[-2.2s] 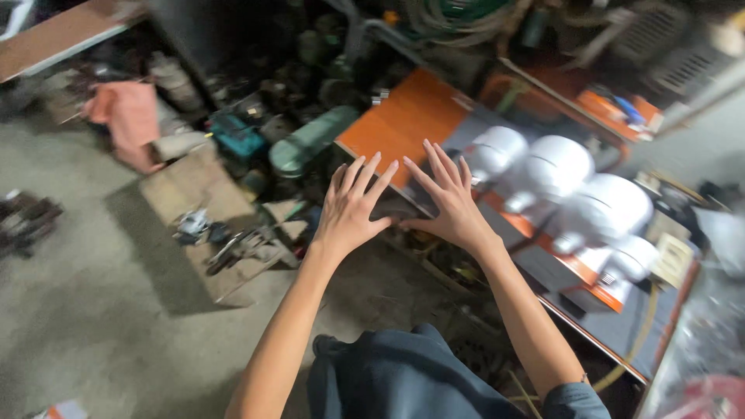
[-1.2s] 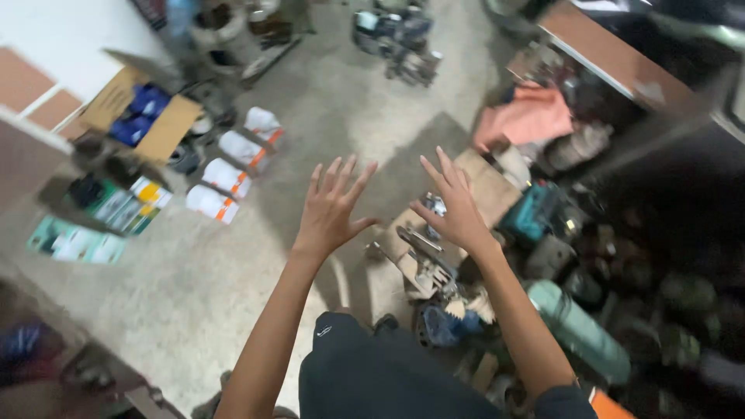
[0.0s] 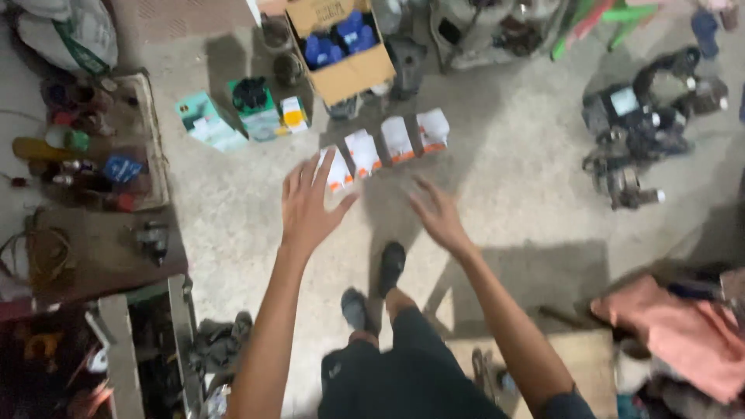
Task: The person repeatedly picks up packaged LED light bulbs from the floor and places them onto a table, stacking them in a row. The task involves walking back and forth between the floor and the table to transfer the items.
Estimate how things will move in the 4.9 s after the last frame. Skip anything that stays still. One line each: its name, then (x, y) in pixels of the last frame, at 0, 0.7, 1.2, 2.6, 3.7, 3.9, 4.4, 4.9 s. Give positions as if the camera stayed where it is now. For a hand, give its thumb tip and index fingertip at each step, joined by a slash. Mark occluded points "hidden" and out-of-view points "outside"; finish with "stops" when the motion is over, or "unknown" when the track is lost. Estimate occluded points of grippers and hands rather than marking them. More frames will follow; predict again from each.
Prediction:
white LED bulb with orange-white box: (336, 170) (336, 170) (336, 167) (156, 150) (39, 407) outside outside outside
left hand: (355, 197)/(330, 151) (328, 166)/(307, 156) (326, 162)/(328, 163) (140, 152)/(150, 151) outside/(36, 406) outside outside outside
right hand: (410, 199)/(416, 176) (351, 160)/(354, 163) (349, 157)/(340, 164) (186, 107)/(186, 136) outside outside outside outside

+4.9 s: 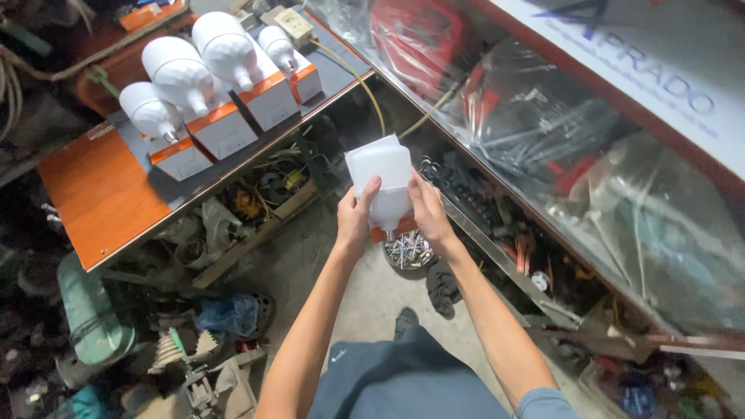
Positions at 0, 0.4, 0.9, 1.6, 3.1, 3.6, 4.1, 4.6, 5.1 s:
white LED bulb with orange-white box: (383, 186) (365, 137) (342, 85) (337, 41) (306, 10) stops
left hand: (374, 180)/(380, 181) (355, 130)/(361, 138) (333, 75)/(341, 92) (332, 20)/(332, 43) (304, 13)/outside (334, 21)/outside (338, 23)/outside (332, 19)/outside (335, 21)/outside
right hand: (412, 181)/(397, 169) (389, 129)/(384, 125) (364, 75)/(359, 77) (363, 35)/(354, 48) (356, 75)/(354, 70) (356, 87)/(355, 90) (361, 78)/(363, 77) (344, 65)/(337, 60) (343, 69)/(339, 75)

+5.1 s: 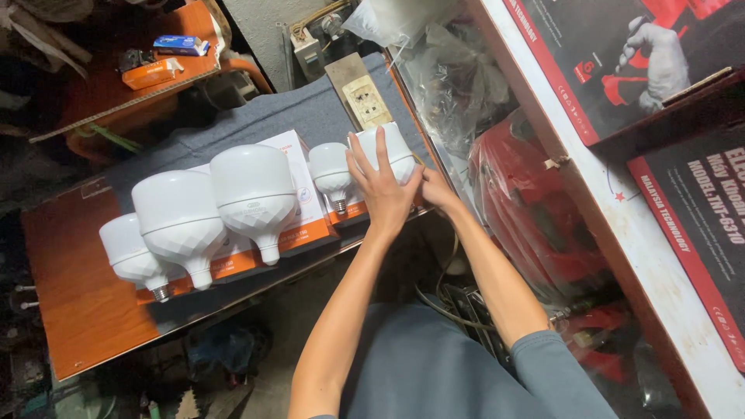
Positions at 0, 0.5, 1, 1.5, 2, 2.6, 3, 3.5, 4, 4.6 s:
left hand: (421, 171)/(380, 130) (415, 165)/(370, 126) (414, 159)/(371, 119) (422, 153)/(381, 115) (418, 156)/(379, 118) (414, 163)/(384, 118) (401, 165)/(395, 124) (297, 227)/(278, 197) outside outside
right hand: (412, 177)/(406, 177) (407, 147)/(393, 150) (409, 138)/(400, 142) (416, 136)/(405, 132) (424, 150)/(420, 138) (420, 151)/(421, 140) (417, 148)/(422, 129) (324, 218)/(311, 167) outside/(93, 413) outside

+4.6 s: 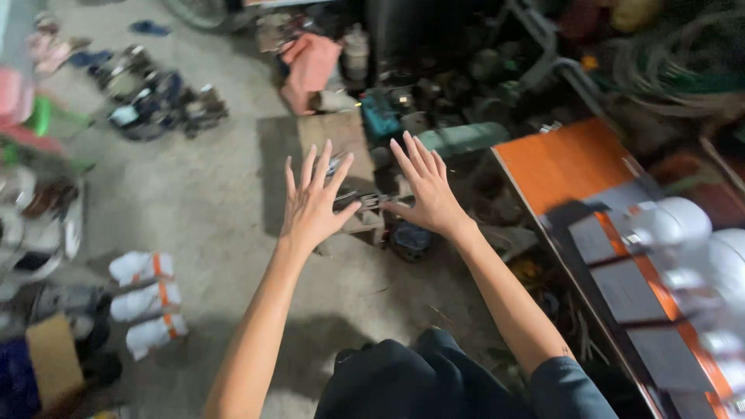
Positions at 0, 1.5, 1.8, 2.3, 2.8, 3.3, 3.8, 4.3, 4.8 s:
white LED bulb with orange-white box: (155, 335) (155, 335) (155, 335) (155, 335) (156, 339) (120, 348) outside outside outside
left hand: (357, 207)/(351, 154) outside (9, 320)/outside (113, 329)/(94, 357) (150, 336)/(153, 362) (122, 335)/(115, 350) outside outside outside
right hand: (383, 207)/(394, 141) (37, 252)/(32, 239) (36, 279)/(39, 275) (142, 318)/(149, 316) (148, 324)/(160, 328) (119, 329)/(127, 338) outside outside outside

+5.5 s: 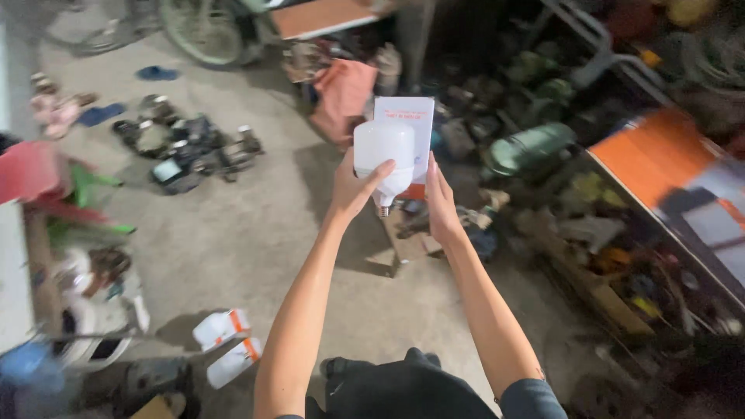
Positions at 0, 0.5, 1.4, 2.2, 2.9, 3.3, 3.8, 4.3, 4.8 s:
white LED bulb with orange-white box: (389, 154) (587, 195) (687, 167) (687, 161) (693, 161) (691, 159) (716, 178) (711, 188) (715, 178)
left hand: (389, 163)/(378, 146) (603, 199)/(585, 186) (724, 153)/(696, 150) (736, 143)/(702, 145) (728, 143)/(700, 126) (731, 137)/(706, 133) outside outside/(739, 158) outside
right hand: (433, 169)/(426, 153) (628, 230)/(623, 213) (712, 186)/(714, 186) (720, 167)/(708, 172) (736, 149)/(739, 158) (737, 140)/(744, 152) outside outside outside

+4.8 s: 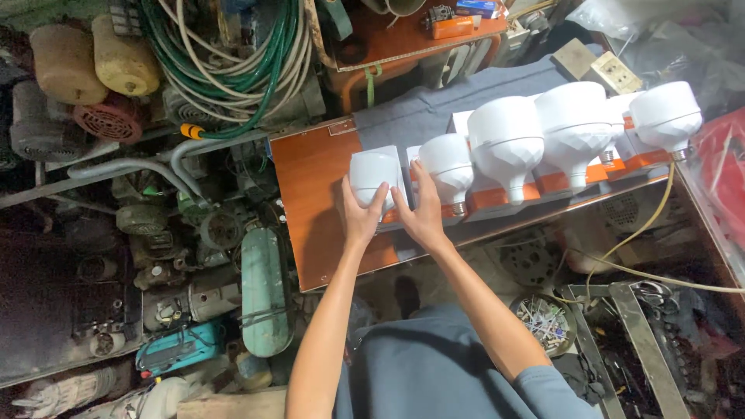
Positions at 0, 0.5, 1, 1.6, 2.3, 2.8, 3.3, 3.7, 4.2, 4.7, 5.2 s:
left hand: (386, 186)/(356, 170) (394, 186)/(360, 164) (393, 187)/(360, 167) (394, 190)/(357, 165) (334, 241)/(292, 203) (291, 390)/(215, 398) outside outside outside outside outside
right hand: (395, 191)/(415, 162) (404, 193)/(416, 168) (409, 193)/(414, 175) (412, 197)/(416, 177) (357, 239)/(336, 189) (291, 377)/(221, 369) outside outside outside outside outside

